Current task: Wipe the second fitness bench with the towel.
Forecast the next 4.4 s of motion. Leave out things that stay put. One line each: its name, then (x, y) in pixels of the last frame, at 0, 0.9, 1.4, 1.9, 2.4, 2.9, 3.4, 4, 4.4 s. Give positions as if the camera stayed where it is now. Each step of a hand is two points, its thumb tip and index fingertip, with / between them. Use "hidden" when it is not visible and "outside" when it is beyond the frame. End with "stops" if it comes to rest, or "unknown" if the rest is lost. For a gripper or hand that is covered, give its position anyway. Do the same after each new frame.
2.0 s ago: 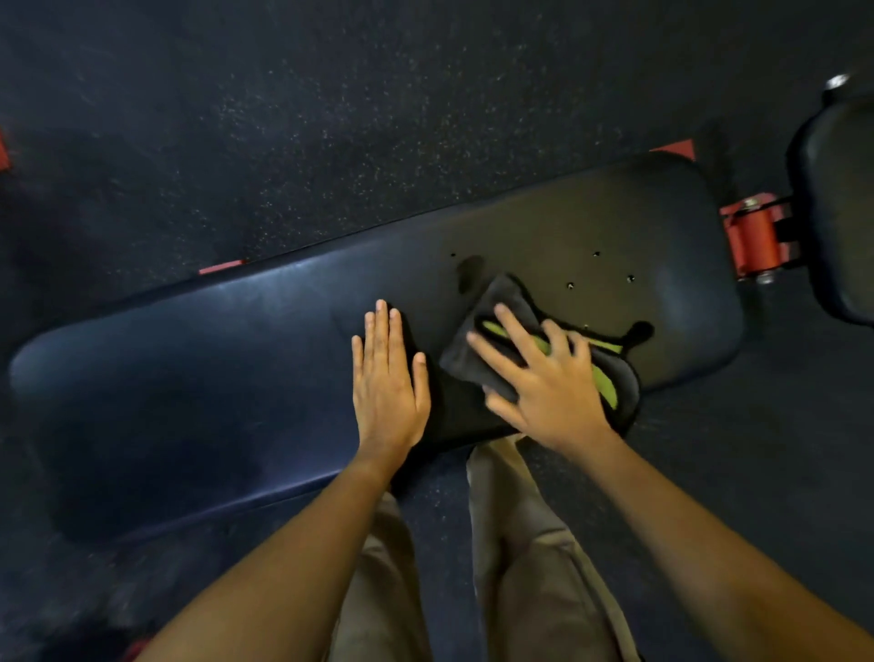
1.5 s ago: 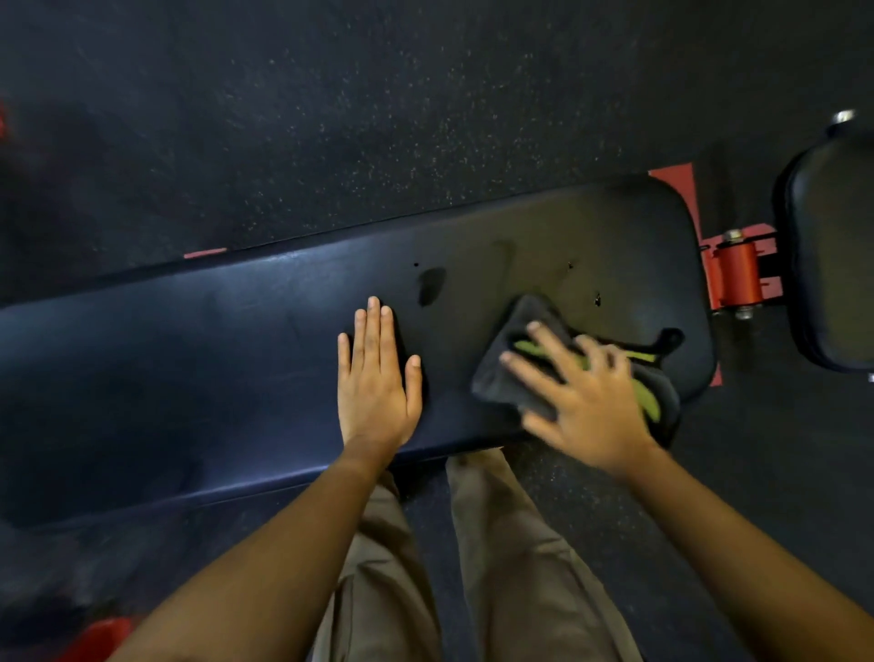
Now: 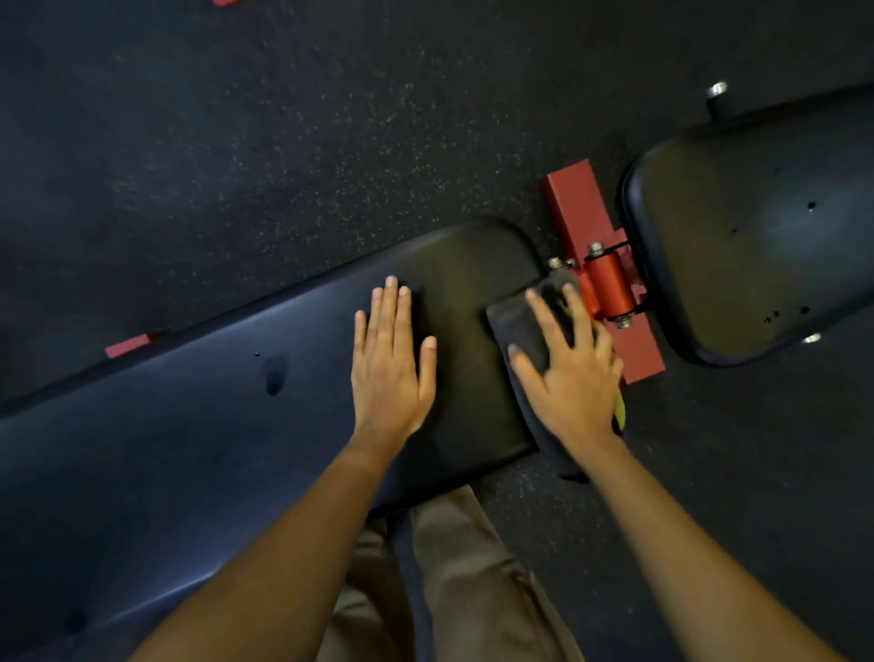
grey and green towel: (553, 369) (535, 280) (507, 253) (481, 252) (351, 295) (182, 364) (247, 489) (240, 484) (213, 412)
left hand: (426, 331)/(397, 286) (447, 321)/(414, 275) (446, 322)/(413, 276) (437, 323)/(408, 282) (233, 393)/(201, 354) (149, 425)/(111, 385) stops
right hand: (515, 344)/(533, 288) (493, 239)/(521, 192) (451, 193)/(480, 171) (412, 201)/(439, 187) (264, 264)/(305, 248) (80, 356)/(123, 319) (201, 489)/(207, 437) (194, 474)/(208, 422) (155, 415)/(166, 358)

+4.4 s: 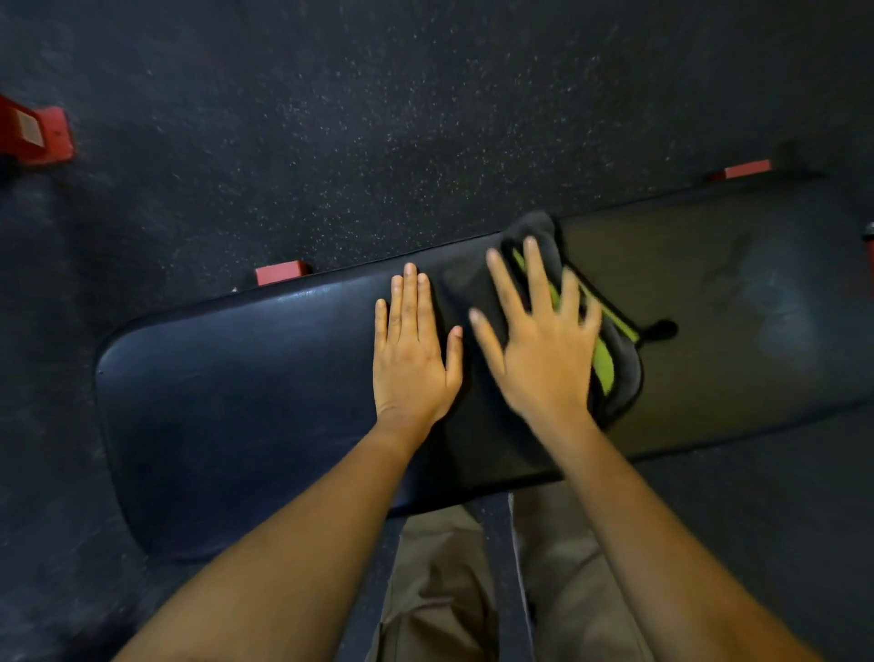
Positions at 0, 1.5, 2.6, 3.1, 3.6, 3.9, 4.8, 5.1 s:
grey and green towel: (549, 314) outside (859, 225) outside (813, 429) (691, 471) (538, 491) (418, 517)
left hand: (452, 323)/(417, 273) (801, 252)/(773, 203) (801, 258)/(772, 209) (808, 346)/(806, 299) (737, 369)/(756, 322) (707, 377)/(729, 332) (431, 473)/(448, 424) (299, 503)/(315, 452)
right hand: (481, 308)/(502, 253) (851, 231)/(860, 201) (841, 168)/(855, 130) outside (851, 377)/outside (714, 418)/(762, 446) (562, 465)/(614, 494) (432, 492)/(491, 520)

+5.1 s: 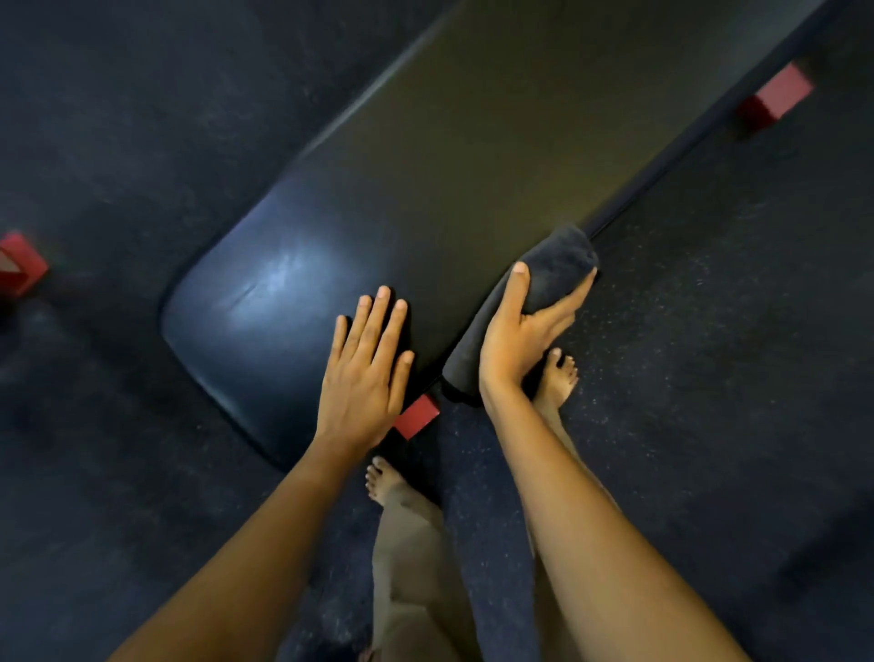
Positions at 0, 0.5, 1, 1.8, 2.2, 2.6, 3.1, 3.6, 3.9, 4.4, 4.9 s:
grey and green towel: (522, 308) (390, 422) (296, 343) (218, 334) (229, 257) (366, 129) (421, 68) (460, 33) (466, 25) outside outside
left hand: (409, 347)/(398, 298) (290, 446)/(277, 399) (243, 425)/(242, 407) (249, 425)/(244, 422) (183, 331)/(154, 324) (232, 218)/(221, 212) (272, 193)/(259, 192) (327, 133)/(294, 118) (398, 106)/(358, 91) outside outside
right hand: (522, 267)/(590, 273) (356, 393)/(429, 373) (224, 361)/(218, 300) (199, 426)/(216, 392) (126, 279)/(176, 255) (272, 123)/(314, 115) (326, 81)/(356, 71) (363, 43)/(388, 37) (361, 43)/(384, 42) outside outside

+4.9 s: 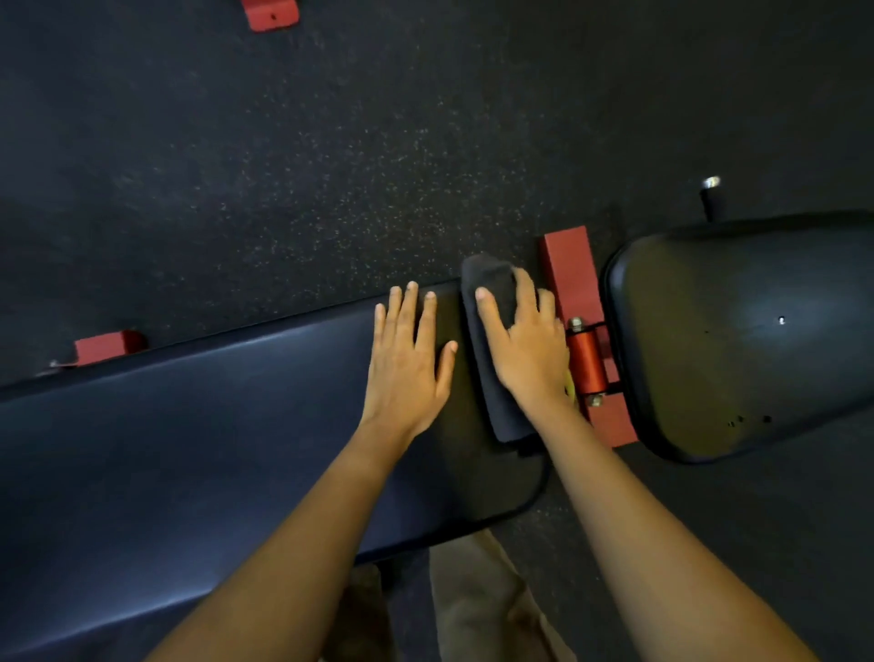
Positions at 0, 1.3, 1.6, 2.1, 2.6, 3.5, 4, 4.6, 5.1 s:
grey and green towel: (513, 348) (538, 415) (528, 507) (479, 530) (392, 564) (138, 636) outside outside outside
left hand: (450, 339)/(424, 297) (473, 407)/(474, 363) (462, 462)/(478, 420) (424, 479)/(451, 439) (333, 517)/(362, 474) (30, 620)/(64, 569) outside outside outside
right hand: (482, 295)/(516, 268) (510, 370)/(544, 334) (548, 463)/(583, 450) (517, 499)/(560, 515) (433, 538)/(481, 556) (150, 612)/(223, 625) outside outside outside

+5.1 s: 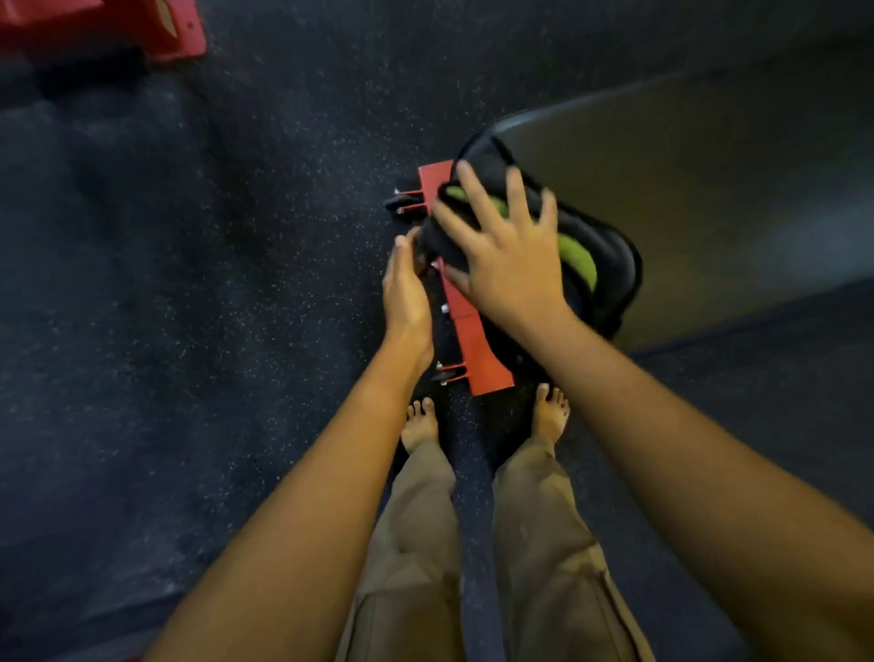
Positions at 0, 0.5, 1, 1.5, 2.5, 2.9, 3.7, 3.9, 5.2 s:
grey and green towel: (533, 252) (526, 214) (551, 151) (665, 121) (590, 202) (629, 216) (831, 189) (792, 200) outside
left hand: (402, 241)/(430, 236) (383, 265)/(412, 263) (451, 176)/(441, 169) (530, 146)/(503, 117) (561, 325)/(503, 286) (564, 346)/(506, 303) (627, 297)/(592, 244) (661, 249)/(622, 202) outside
right hand: (451, 261)/(450, 195) (454, 281)/(455, 236) (457, 113)/(486, 104) (591, 140)/(598, 81) (532, 248)/(510, 186) (551, 211)/(563, 142) (779, 140)/(837, 89) (711, 236)/(707, 168) outside

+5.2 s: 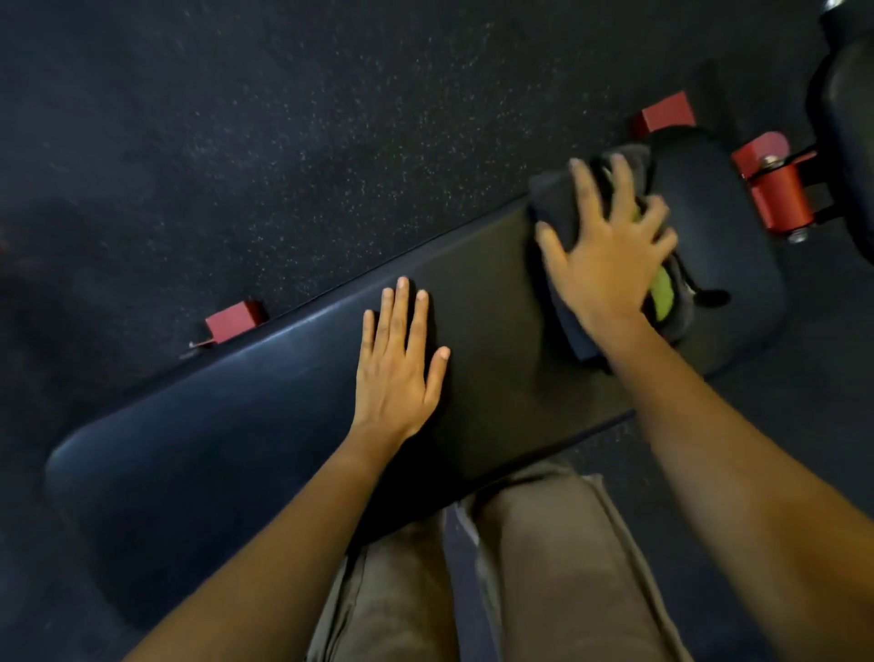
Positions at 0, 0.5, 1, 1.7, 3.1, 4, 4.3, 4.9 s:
grey and green towel: (610, 252) (746, 212) (740, 184) (822, 351) outside outside outside outside
left hand: (441, 340)/(413, 286) (585, 281)/(536, 231) (683, 262)/(631, 215) (761, 325)/(704, 285) (778, 238)/(736, 199) outside outside outside
right hand: (542, 222)/(579, 159) (701, 163)/(745, 104) (695, 142)/(716, 82) (786, 354)/(793, 291) (823, 186)/(801, 139) outside outside outside

